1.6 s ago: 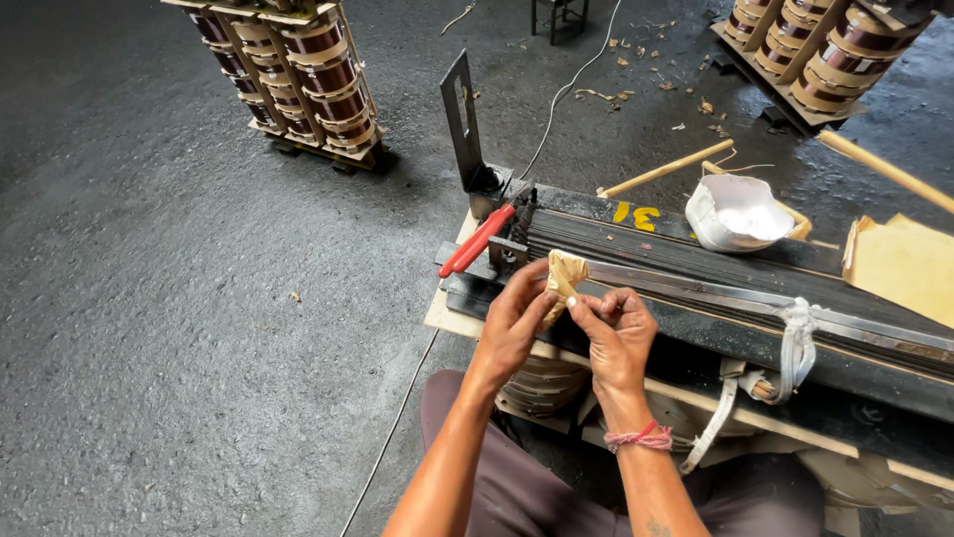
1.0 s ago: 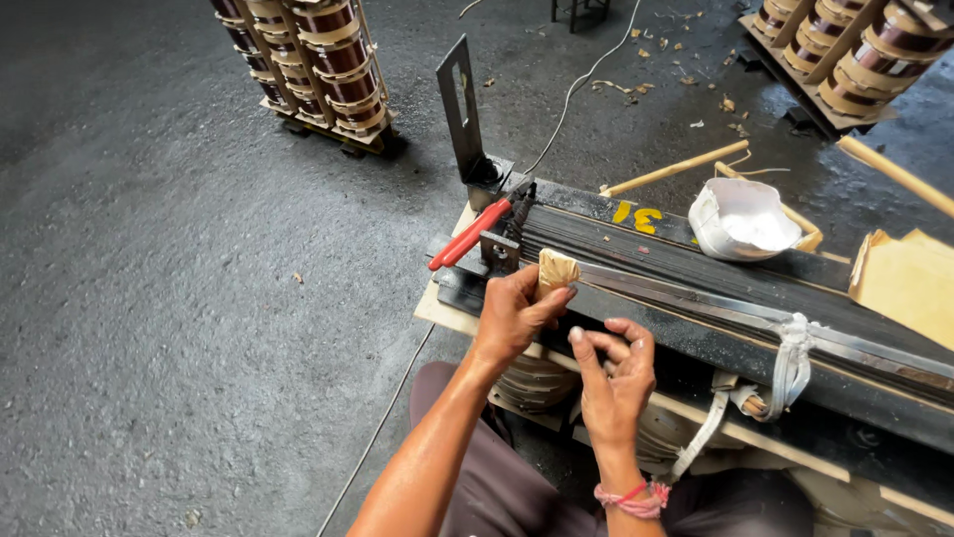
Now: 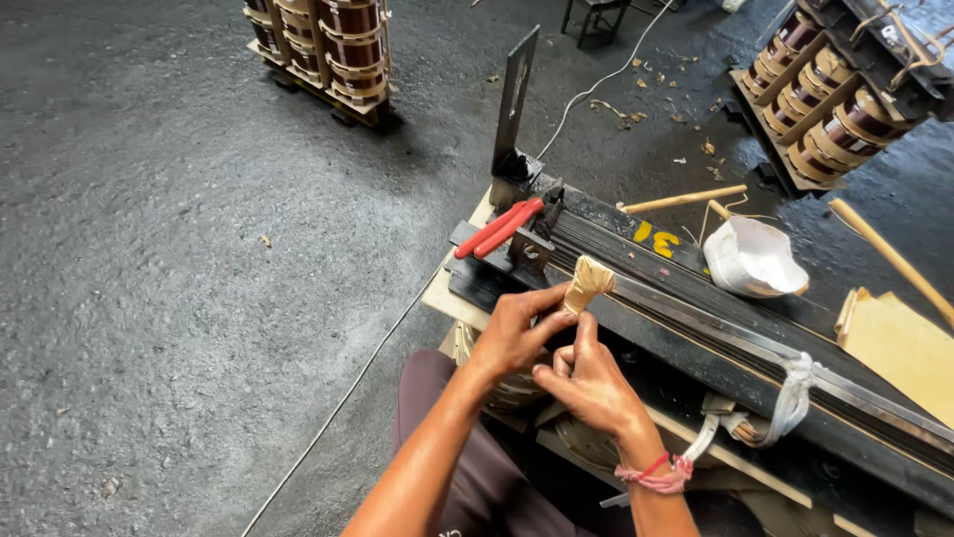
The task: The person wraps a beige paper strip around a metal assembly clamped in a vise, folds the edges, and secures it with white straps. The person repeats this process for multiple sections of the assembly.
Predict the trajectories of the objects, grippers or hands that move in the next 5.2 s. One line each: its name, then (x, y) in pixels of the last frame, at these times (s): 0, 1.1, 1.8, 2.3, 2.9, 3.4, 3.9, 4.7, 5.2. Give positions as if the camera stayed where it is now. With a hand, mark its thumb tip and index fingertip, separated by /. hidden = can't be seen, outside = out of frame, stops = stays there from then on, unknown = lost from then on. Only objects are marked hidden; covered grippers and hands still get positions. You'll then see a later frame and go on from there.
beige paper strip: hidden hidden outside outside outside (860, 419) (502, 450) (687, 502) outside
left hand: (572, 315)/(577, 282) (556, 325)/(526, 288) (537, 452)/(533, 430) (537, 452)/(535, 431) (569, 469)/(569, 447) (742, 496)/(745, 433) (544, 440)/(539, 419) outside/(769, 501) outside
right hand: (535, 369)/(565, 317) (645, 426)/(687, 386) (833, 316)/(841, 315) (875, 311)/(865, 308) outside (773, 520)/(819, 516) outside/(582, 492) (739, 458)/(776, 405) outside

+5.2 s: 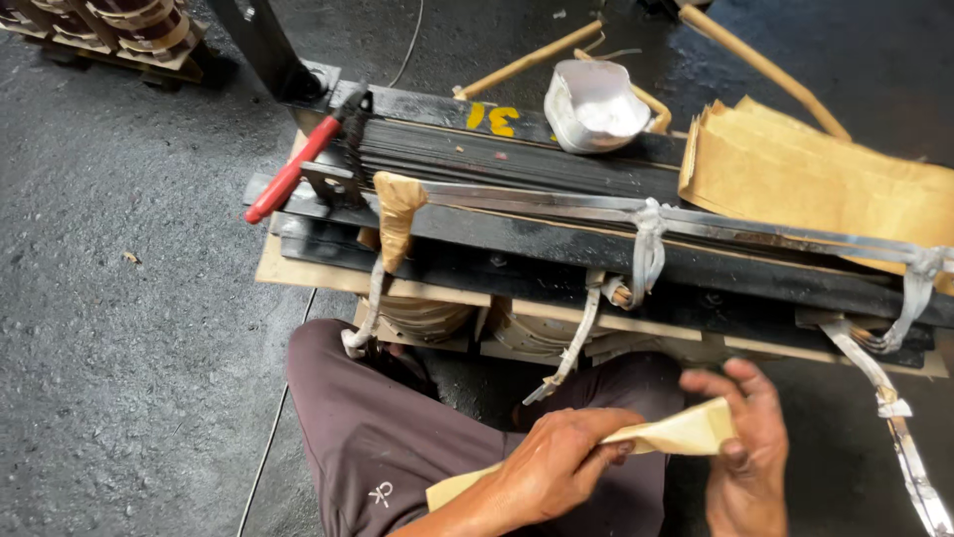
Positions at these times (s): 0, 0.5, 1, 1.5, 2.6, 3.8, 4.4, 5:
beige paper strip: (596, 445) (554, 449) (537, 452) (505, 476) (689, 284) (591, 210) stops
white-wrapped metal lead wire: (572, 351) (560, 336) (551, 326) (523, 346) (523, 346) (501, 360) (504, 380) (504, 380)
short white tape strip: hidden hidden hidden (602, 290) hidden (599, 298) (628, 326) (627, 316)
left hand: (626, 450)/(642, 422) (555, 346)/(559, 354) (551, 356)/(545, 344) (624, 312)/(627, 315) (460, 314)/(490, 261) (594, 332)/(589, 330) (617, 310)/(627, 317) (612, 302)/(623, 315)
right hand: (717, 433)/(727, 374) (671, 425)/(678, 415) (673, 432)/(674, 422) (677, 432)/(682, 431) (888, 222)/(885, 218) (645, 341)/(646, 334) (614, 334)/(621, 334) (643, 317)/(621, 315)

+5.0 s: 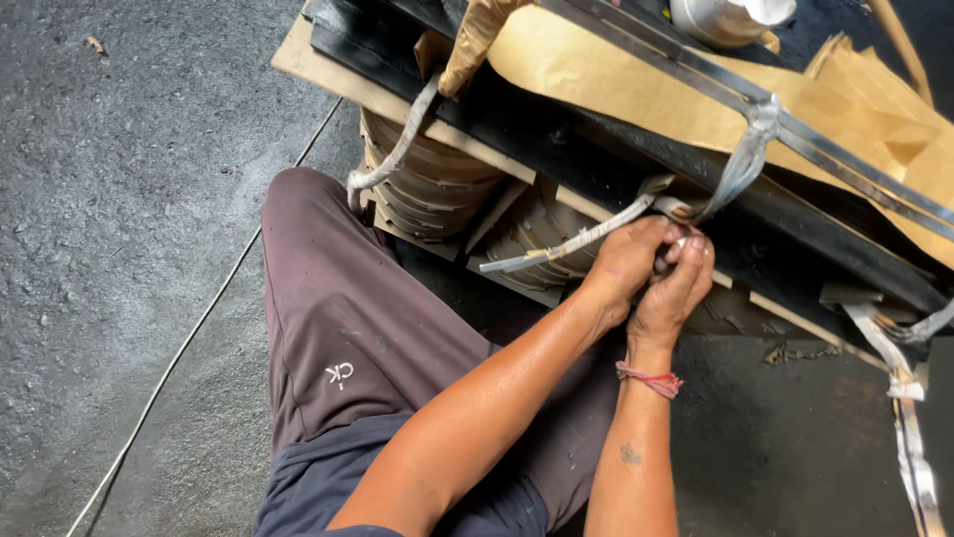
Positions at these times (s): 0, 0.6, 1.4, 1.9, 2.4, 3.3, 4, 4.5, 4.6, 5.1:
short white tape strip: (680, 242) (678, 217) (688, 240) (689, 249) (734, 223) (675, 229) stops
left hand: (665, 225)/(674, 240) (659, 253)/(663, 206) (691, 226)/(695, 242) (654, 236)/(668, 204) (659, 226)/(681, 209) (663, 246)/(674, 239) (670, 237)/(661, 233) (680, 229)/(664, 226) (684, 227)/(670, 222) (679, 231)/(656, 228)
right hand: (702, 243)/(674, 239) (708, 224)/(684, 220) (710, 250)/(683, 260) (723, 263)/(703, 265) (776, 231)/(738, 239) (672, 245)/(669, 233) (679, 251)/(660, 236) (675, 244)/(666, 230) (674, 243)/(665, 233) (676, 240)/(707, 234)

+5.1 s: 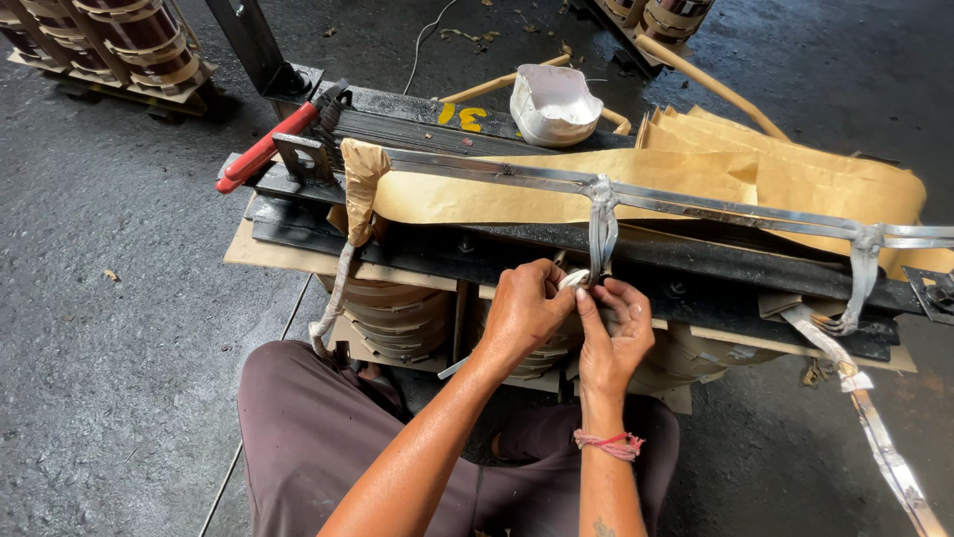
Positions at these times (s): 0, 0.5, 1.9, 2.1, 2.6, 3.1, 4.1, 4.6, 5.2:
left hand: (573, 285)/(559, 288) (554, 317)/(572, 290) (563, 275)/(569, 271) (563, 273)/(573, 268) (568, 271)/(563, 269) (583, 296)/(579, 297) (583, 304)/(579, 310) (593, 310)/(586, 317) (586, 290)/(601, 309)
right hand: (580, 293)/(606, 280) (579, 292)/(607, 280) (609, 290)/(609, 273) (593, 285)/(604, 265) (587, 290)/(596, 283) (593, 303)/(601, 303) (600, 301)/(608, 294) (600, 294)/(593, 292) (589, 299)/(591, 296)

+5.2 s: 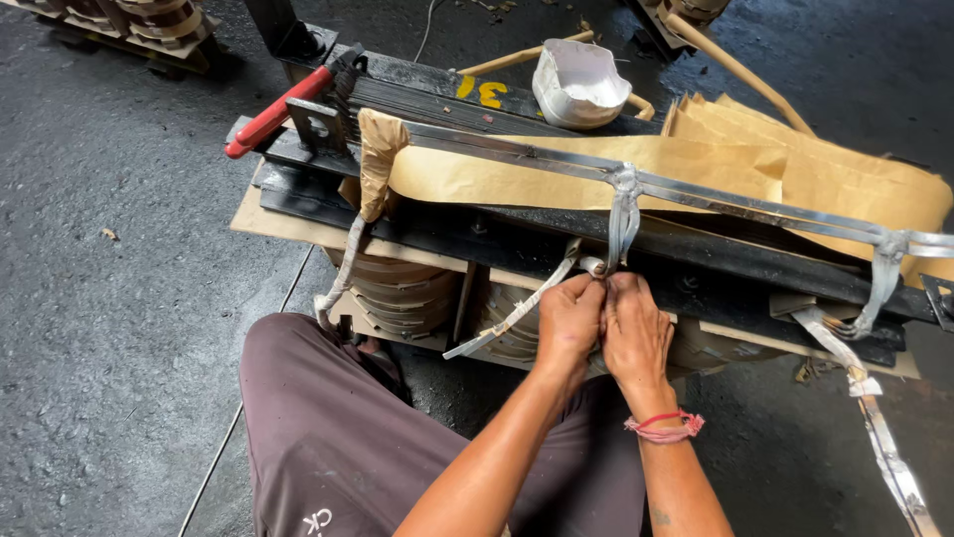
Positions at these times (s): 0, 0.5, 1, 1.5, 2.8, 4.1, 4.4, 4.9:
beige paper strip: (587, 176) (587, 176) (587, 176) (587, 176) (587, 176) (587, 176) (569, 187) (547, 189)
left hand: (609, 275)/(621, 295) (596, 273)/(599, 284) (587, 304)/(572, 301) (618, 304)/(617, 287) (642, 322)/(651, 307) (687, 271)/(673, 257) (746, 145)/(754, 135) (743, 151)/(752, 145)
right hand: (610, 284)/(612, 282) (610, 303)/(611, 297) (622, 307)/(630, 307) (659, 297)/(627, 292) (615, 294)/(624, 281) (643, 400)/(658, 396) (604, 424)/(619, 417) (621, 409)/(635, 399)

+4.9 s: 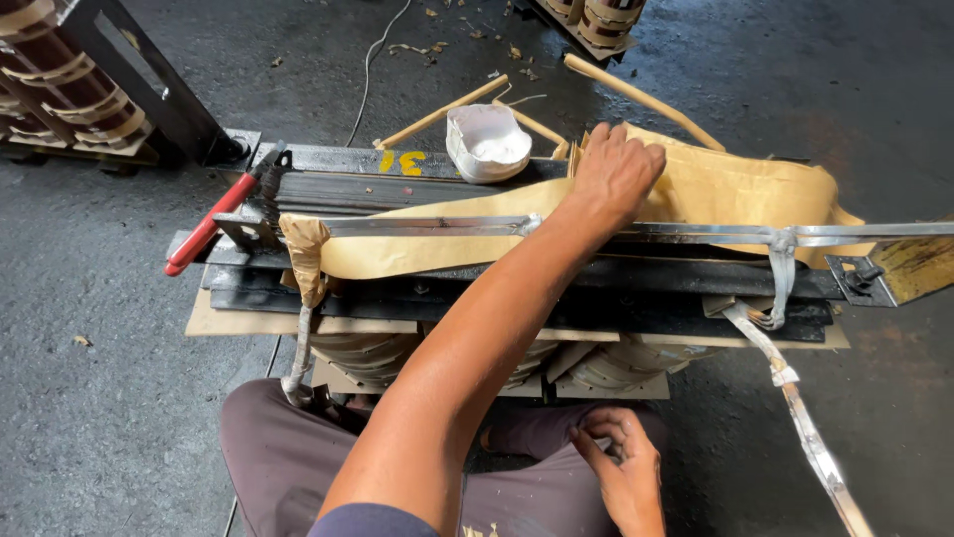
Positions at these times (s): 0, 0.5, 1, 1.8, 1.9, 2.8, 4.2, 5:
beige paper strip: (477, 231) (490, 223) (629, 420) (528, 444) (508, 429) (491, 475) (485, 486) (438, 371)
left hand: (640, 174)/(647, 167) (654, 168)/(659, 167) (717, 371)/(748, 330) (491, 534)/(492, 433) outside/(507, 427) (492, 430)/(539, 435) (502, 428)/(522, 457) (402, 283)/(455, 309)
right hand: (578, 437)/(592, 425) (580, 452)/(593, 439) (591, 431)/(604, 403) (592, 494)/(594, 452) (564, 496)/(570, 471) (534, 371)/(579, 350) (521, 382)/(535, 366) (489, 476)/(510, 421)

